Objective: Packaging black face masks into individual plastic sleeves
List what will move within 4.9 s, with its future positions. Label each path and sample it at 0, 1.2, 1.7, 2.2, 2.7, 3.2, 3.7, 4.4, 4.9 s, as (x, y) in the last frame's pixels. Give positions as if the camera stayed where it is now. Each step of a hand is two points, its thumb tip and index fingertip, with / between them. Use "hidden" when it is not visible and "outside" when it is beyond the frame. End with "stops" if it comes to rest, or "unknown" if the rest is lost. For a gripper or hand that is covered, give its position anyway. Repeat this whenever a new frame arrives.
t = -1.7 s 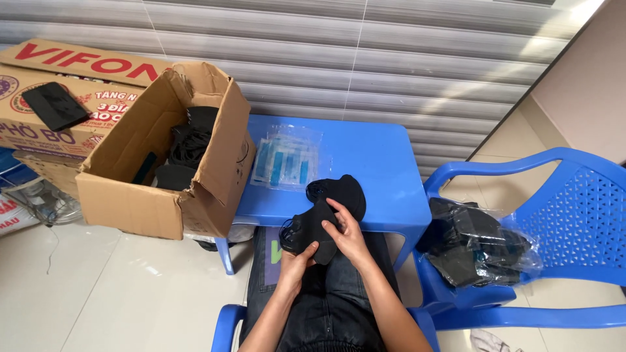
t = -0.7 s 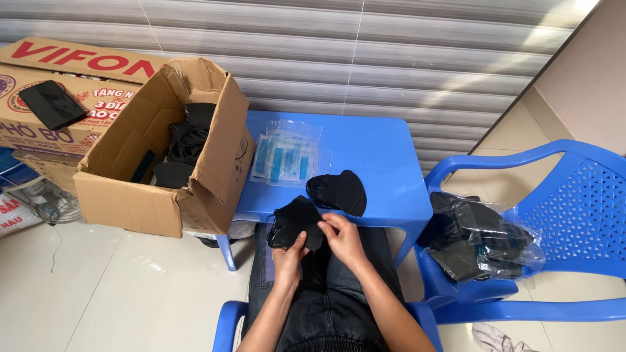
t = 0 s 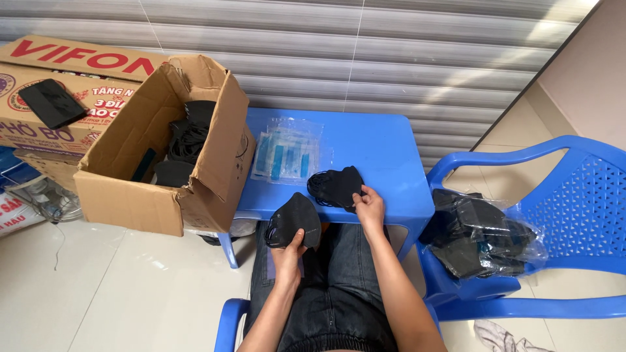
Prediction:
bunch of black face masks: (294, 221) (312, 229) (311, 233) (301, 223) (299, 225) (302, 225) (315, 228) (318, 239) (297, 225)
left hand: (302, 229)/(295, 224) (321, 239)/(316, 231) (321, 240)/(318, 233) (312, 233)/(305, 225) (310, 232)/(302, 228) (313, 232)/(307, 229) (325, 232)/(322, 231) (330, 237)/(326, 234) (308, 226)/(303, 224)
right hand: (354, 194)/(359, 187) (330, 217)/(332, 195) (331, 216)/(329, 213) (327, 222)/(327, 216) (361, 194)/(363, 191) (360, 198)/(365, 189) (324, 217)/(328, 196) (333, 214)/(331, 211) (318, 230)/(316, 225)

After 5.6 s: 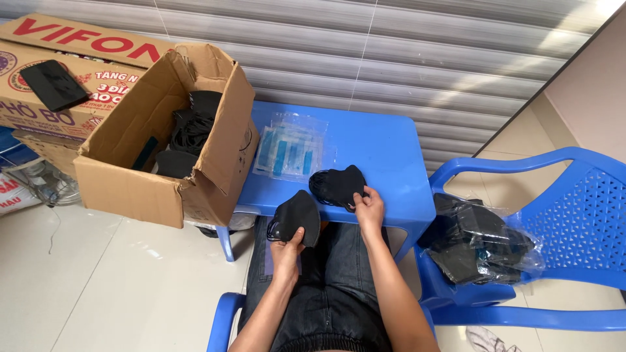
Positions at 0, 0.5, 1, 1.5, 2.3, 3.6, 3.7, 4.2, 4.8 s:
bunch of black face masks: (295, 218) (298, 218) (310, 220) (308, 226) (293, 218) (305, 220) (304, 220) (289, 216) (293, 218)
left hand: (304, 225)/(301, 223) (307, 225)/(304, 225) (314, 232)/(313, 235) (315, 236)/(315, 236) (297, 231)/(296, 233) (307, 233)/(304, 233) (306, 232)/(304, 233) (299, 226)/(296, 230) (297, 223)/(296, 225)
right hand: (354, 193)/(360, 188) (355, 197)/(366, 187) (326, 210)/(327, 194) (327, 206)/(323, 198) (339, 192)/(344, 190) (320, 200)/(319, 191) (321, 202)/(319, 193) (309, 221)/(308, 215) (351, 186)/(354, 184)

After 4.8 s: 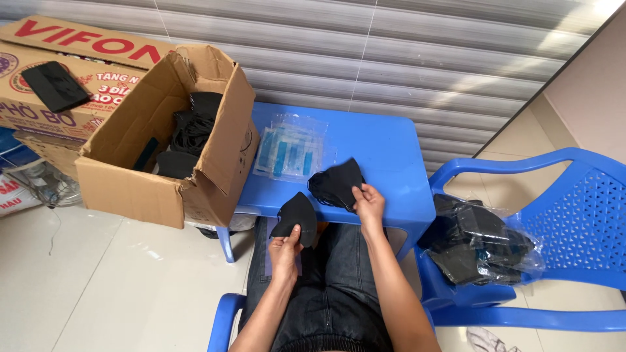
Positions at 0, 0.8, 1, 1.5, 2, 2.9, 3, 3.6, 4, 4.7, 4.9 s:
bunch of black face masks: (296, 219) (300, 218) (299, 218) (297, 212) (344, 183) hidden hidden hidden hidden hidden hidden
stack of black face masks: (336, 189) (336, 189) (336, 189) (336, 189) (336, 189) (360, 176) (363, 176) (361, 173) (364, 177) (351, 186) (356, 188)
left hand: (300, 224)/(299, 227) (305, 224)/(303, 225) (304, 225)/(302, 225) (299, 221)/(296, 221) (303, 224)/(298, 219) (347, 182)/(350, 153) (348, 184)/(353, 160) (353, 188)/(357, 155) (354, 190)/(357, 163) (335, 173)/(337, 171) (340, 173)/(339, 173)
right hand: (353, 188)/(357, 186) (356, 194)/(366, 185) (358, 197)/(366, 186) (306, 225)/(309, 220) (358, 191)/(368, 184) (353, 191)/(370, 168) (353, 191)/(375, 161) (358, 189)/(365, 173) (359, 188)/(367, 174) (349, 187)/(361, 180) (353, 190)/(361, 185)

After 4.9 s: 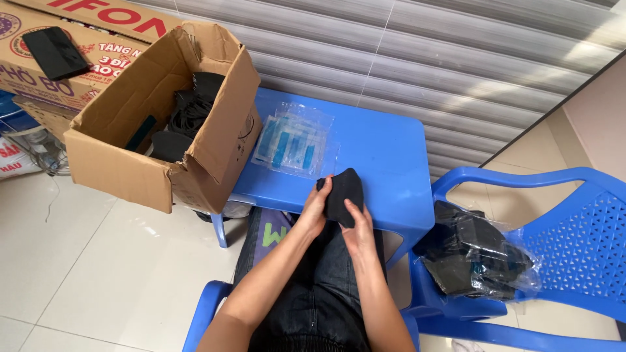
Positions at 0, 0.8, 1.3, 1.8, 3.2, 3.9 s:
stack of black face masks: (343, 197) (349, 188) (334, 187) (334, 194) (331, 194) (318, 179)
left hand: (331, 176)/(332, 175) (318, 189)/(310, 183) (306, 180)/(306, 180) (303, 178)/(302, 180) (308, 187)/(308, 187) (314, 193)/(316, 189)
right hand: (343, 196)/(353, 191) (348, 188)/(361, 182) (332, 185)/(348, 179) (337, 192)/(340, 187) (332, 190)/(336, 181) (331, 166)/(337, 173)

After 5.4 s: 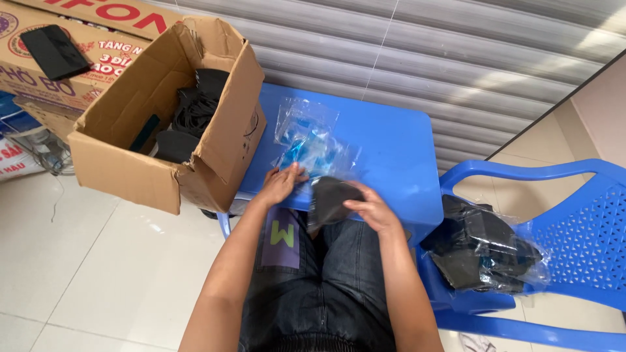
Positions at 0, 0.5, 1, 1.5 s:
stack of black face masks: (333, 200) (480, 209) (551, 257) (510, 257)
clear plastic sleeve: (331, 203) (479, 210) (561, 261) (519, 259)
pile of clear plastic sleeves: (313, 158) (319, 165) (316, 164) (297, 132)
left hand: (296, 161)/(306, 173) (305, 174)/(304, 166) (302, 171)/(283, 154) (283, 137)/(275, 130)
right hand: (341, 204)/(344, 179) (490, 215)/(500, 212) (558, 259)/(578, 256) (521, 264)/(533, 252)

